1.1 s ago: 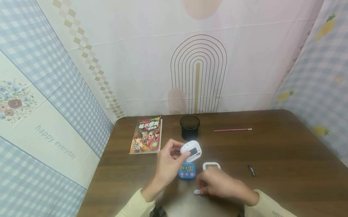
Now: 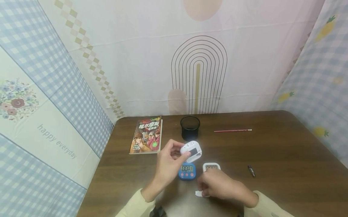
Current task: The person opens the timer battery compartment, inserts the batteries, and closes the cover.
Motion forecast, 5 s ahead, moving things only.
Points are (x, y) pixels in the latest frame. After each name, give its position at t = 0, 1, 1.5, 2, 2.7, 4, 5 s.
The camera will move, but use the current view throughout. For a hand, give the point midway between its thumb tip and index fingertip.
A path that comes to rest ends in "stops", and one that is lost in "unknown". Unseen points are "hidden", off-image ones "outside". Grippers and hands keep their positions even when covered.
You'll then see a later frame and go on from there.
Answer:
small black battery: (252, 171) (252, 171) (252, 171) hidden hidden (259, 164) (263, 160)
right hand: (203, 194) (204, 187) (210, 182) (220, 178) (234, 171) (262, 163) (263, 161)

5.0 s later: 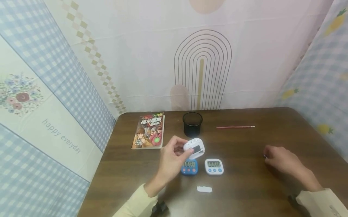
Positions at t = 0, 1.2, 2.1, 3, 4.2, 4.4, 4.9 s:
small black battery: (265, 157) (238, 156) (213, 155) hidden (199, 151) stops
right hand: (265, 158) (238, 157) (213, 156) (197, 161) (196, 146) stops

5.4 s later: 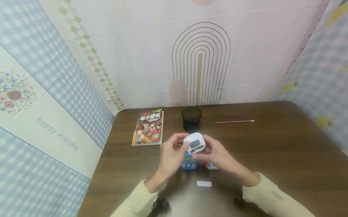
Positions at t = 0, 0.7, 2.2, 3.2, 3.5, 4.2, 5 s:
white battery cover: (204, 183) (201, 184) (197, 181) (199, 155) stops
left hand: (190, 139) (187, 138) (189, 139) (191, 140) (191, 140) (195, 144) (194, 144)
right hand: (194, 150) (204, 183) (201, 179) (202, 157) (202, 155) (198, 152) (197, 147)

